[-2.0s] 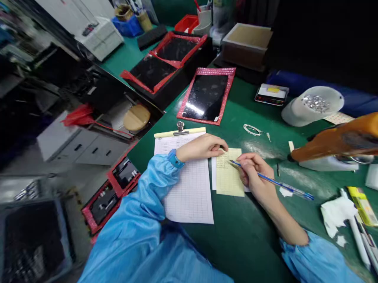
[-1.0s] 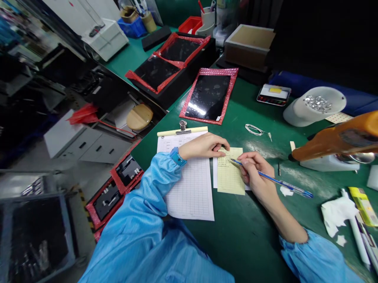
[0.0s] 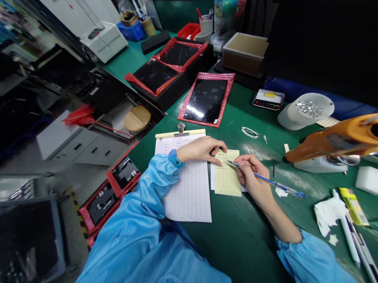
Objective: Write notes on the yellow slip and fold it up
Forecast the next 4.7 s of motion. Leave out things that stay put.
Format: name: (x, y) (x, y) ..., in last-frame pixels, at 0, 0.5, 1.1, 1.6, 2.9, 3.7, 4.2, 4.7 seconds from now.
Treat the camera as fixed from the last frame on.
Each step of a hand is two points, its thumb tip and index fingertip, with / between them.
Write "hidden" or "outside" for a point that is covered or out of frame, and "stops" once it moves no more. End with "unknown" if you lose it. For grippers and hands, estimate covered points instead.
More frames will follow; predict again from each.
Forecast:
blue ballpoint pen: (266, 180) (265, 180) (266, 181) (267, 181) (268, 181) (269, 181) (272, 183) (274, 186)
left hand: (222, 166)/(224, 155) (225, 173)/(223, 155) stops
right hand: (233, 157)/(235, 163) (233, 157)/(234, 164) (233, 158)/(235, 164) (233, 159)/(234, 165) (234, 159)/(235, 165) (236, 159)/(237, 165) (237, 160)/(237, 167) (240, 162)/(240, 171)

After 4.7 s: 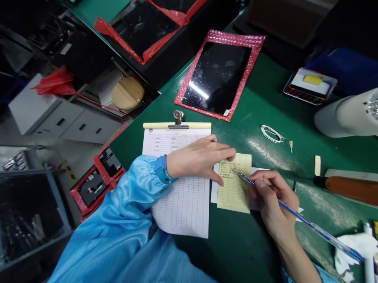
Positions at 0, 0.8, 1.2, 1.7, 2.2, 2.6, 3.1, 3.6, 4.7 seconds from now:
blue ballpoint pen: (297, 215) (299, 216) (299, 217) (296, 215) (296, 214) (295, 214) (294, 213) (293, 212) (291, 209)

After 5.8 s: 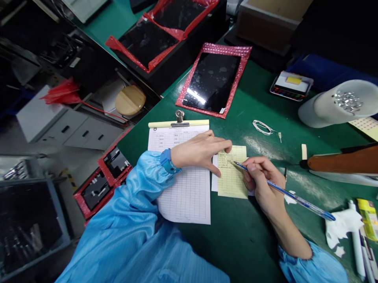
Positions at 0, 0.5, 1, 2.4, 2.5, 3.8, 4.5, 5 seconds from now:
blue ballpoint pen: (282, 190) (283, 191) (283, 191) (284, 192) (284, 192) (283, 198) (284, 198) (279, 200)
left hand: (225, 174)/(224, 155) (225, 173)/(224, 155) (225, 173)/(225, 155) (226, 175)/(226, 157) (226, 174)/(226, 157) (221, 169)/(225, 156) (220, 157)/(225, 156) (220, 157)/(224, 155)

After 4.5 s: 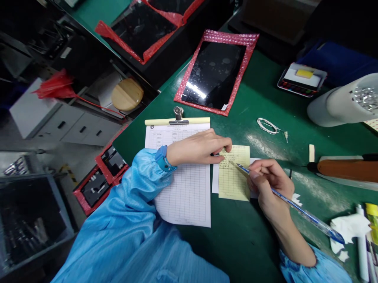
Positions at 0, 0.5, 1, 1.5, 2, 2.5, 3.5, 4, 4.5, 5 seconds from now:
blue ballpoint pen: (288, 202) (284, 204) (280, 217) hidden hidden hidden hidden hidden (300, 247) (309, 200)
clipped white paper forms: (181, 172) (181, 172) (181, 172) (181, 172) (181, 172) (181, 172) (186, 165) (200, 173) (188, 176) (190, 177)
left hand: (221, 156)/(226, 154) (221, 156)/(226, 154) (230, 145)/(230, 147) (225, 129)/(226, 132) (218, 118)/(219, 121) (206, 90)/(200, 121) (202, 112)/(196, 113) (207, 104)/(199, 109) (213, 117)/(202, 120) (210, 117)/(200, 119)
right hand: (248, 168)/(250, 171) (244, 168)/(244, 172) (250, 174)/(246, 176) (251, 168)/(248, 170) (250, 166)/(248, 168) (251, 164)/(252, 162) (241, 159)/(241, 152) (251, 155)/(251, 148) (254, 152)/(243, 151) (231, 156)/(243, 144)

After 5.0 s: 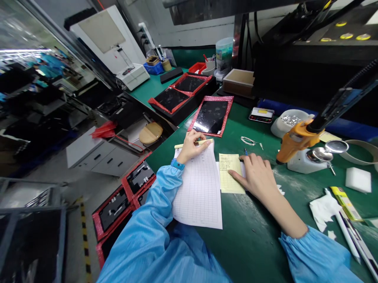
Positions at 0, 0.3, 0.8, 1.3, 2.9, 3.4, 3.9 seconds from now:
yellow paper slip: (231, 173) (231, 173) (230, 171) (229, 169) (240, 159) (224, 177) (213, 193)
clipped white paper forms: (198, 183) (198, 183) (198, 183) (198, 183) (187, 177) stops
left hand: (210, 140)/(203, 143) (208, 140)/(202, 143) (207, 140)/(201, 143) (205, 139)/(200, 142) (231, 159)/(229, 159) (222, 178)/(210, 177) (217, 180)/(211, 185)
right hand: (229, 168)/(237, 159) (226, 170)/(236, 164) (225, 173)/(228, 155) (237, 166)/(233, 161) (236, 156)/(240, 157) unknown

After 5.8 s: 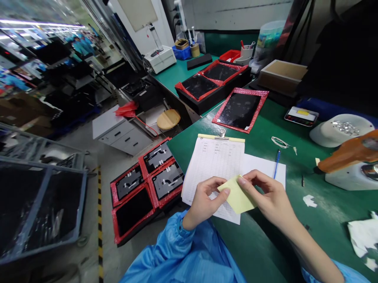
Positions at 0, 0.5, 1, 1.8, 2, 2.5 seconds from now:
yellow paper slip: (237, 194) (234, 200) (212, 182) (228, 187) (229, 188) (224, 188)
left hand: (236, 187)/(230, 187) (231, 183)/(227, 188) (207, 168)/(203, 174) (221, 181)/(219, 179) (219, 182)/(219, 182) (221, 186)/(222, 182)
right hand: (235, 177)/(239, 187) (232, 183)/(234, 195) (238, 179)/(240, 191) (235, 181)/(232, 180) stops

